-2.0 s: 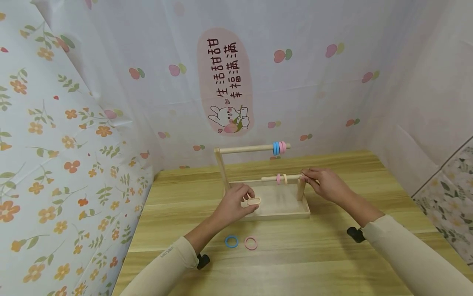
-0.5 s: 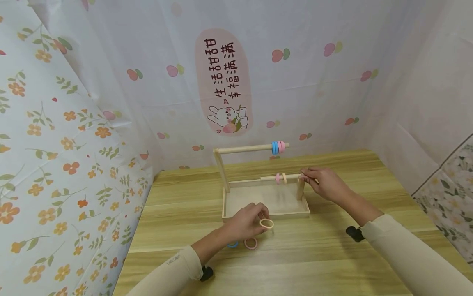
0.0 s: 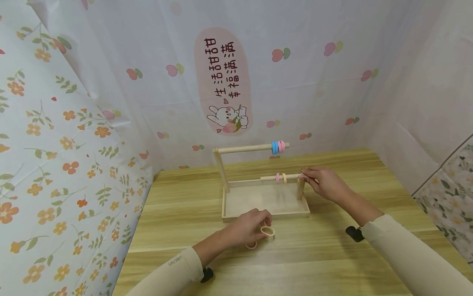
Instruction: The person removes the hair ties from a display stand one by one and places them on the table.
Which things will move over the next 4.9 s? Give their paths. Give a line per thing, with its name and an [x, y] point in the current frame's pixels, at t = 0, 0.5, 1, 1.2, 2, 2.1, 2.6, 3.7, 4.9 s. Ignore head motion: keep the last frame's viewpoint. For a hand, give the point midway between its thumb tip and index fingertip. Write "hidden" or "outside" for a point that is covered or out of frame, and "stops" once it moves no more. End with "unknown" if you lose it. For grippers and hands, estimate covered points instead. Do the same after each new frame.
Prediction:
pale yellow hair tie: [268, 231] [267, 238] stops
left hand: [272, 232] [273, 237] [273, 240] [273, 242] [269, 208] [267, 205] [259, 190] [265, 177] [280, 178]

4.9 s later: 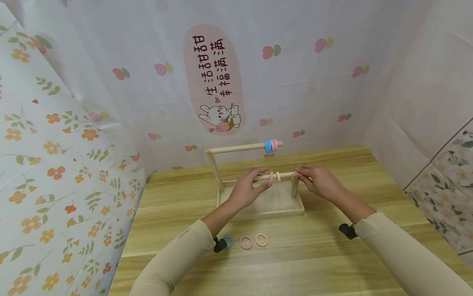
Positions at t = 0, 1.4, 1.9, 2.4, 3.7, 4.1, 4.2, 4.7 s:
pink hair tie: [271, 177] [270, 177] [265, 177] [259, 176] [250, 175] [248, 174] stops
left hand: [273, 176] [275, 176] [270, 176] [264, 175] [254, 174] [252, 176] stops

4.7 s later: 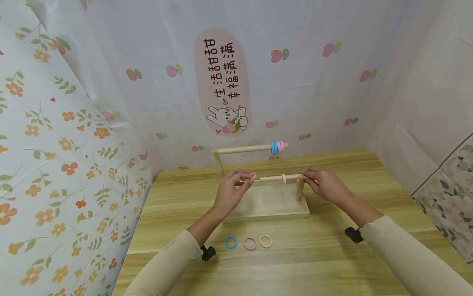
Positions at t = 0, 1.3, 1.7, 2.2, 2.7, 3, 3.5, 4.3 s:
pink hair tie: [251, 178] [260, 194] [264, 200] [267, 207] [270, 212] [273, 216] [274, 222] [278, 230]
left hand: [257, 180] [265, 195] [270, 201] [273, 208] [275, 213] [277, 217] [280, 222] [286, 231]

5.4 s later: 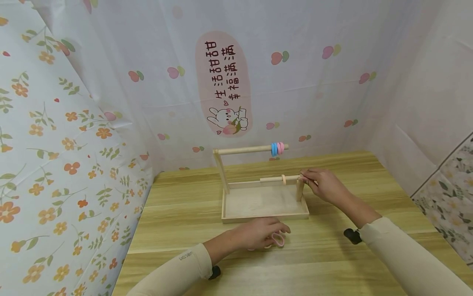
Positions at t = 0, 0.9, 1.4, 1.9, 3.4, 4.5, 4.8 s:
left hand: [286, 238] [286, 238] [287, 235] [286, 233] [264, 197] [263, 183] [267, 181]

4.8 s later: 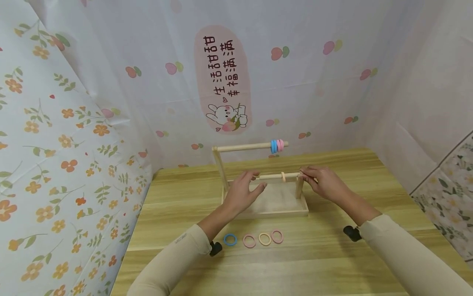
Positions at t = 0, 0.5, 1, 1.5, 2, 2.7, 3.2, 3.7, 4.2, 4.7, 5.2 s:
pale orange-yellow hair tie: [283, 176] [283, 176] [283, 176] [283, 176] [283, 177] [275, 175] [271, 176] [267, 176] [262, 176] [257, 175] [255, 175]
left hand: [266, 179] [273, 179] [281, 178] [286, 177] [287, 176] [280, 176] [275, 176] [272, 177] [265, 175] [260, 179] [258, 178]

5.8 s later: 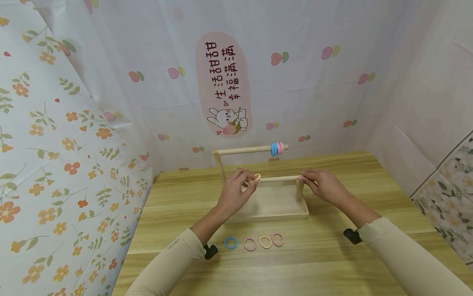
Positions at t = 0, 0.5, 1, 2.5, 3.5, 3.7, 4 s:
pale orange-yellow hair tie: [256, 178] [261, 183] [266, 189] [282, 213] [289, 224] [290, 227] [291, 231]
left hand: [260, 181] [266, 188] [272, 193] [287, 214] [295, 224] [296, 226] [298, 229]

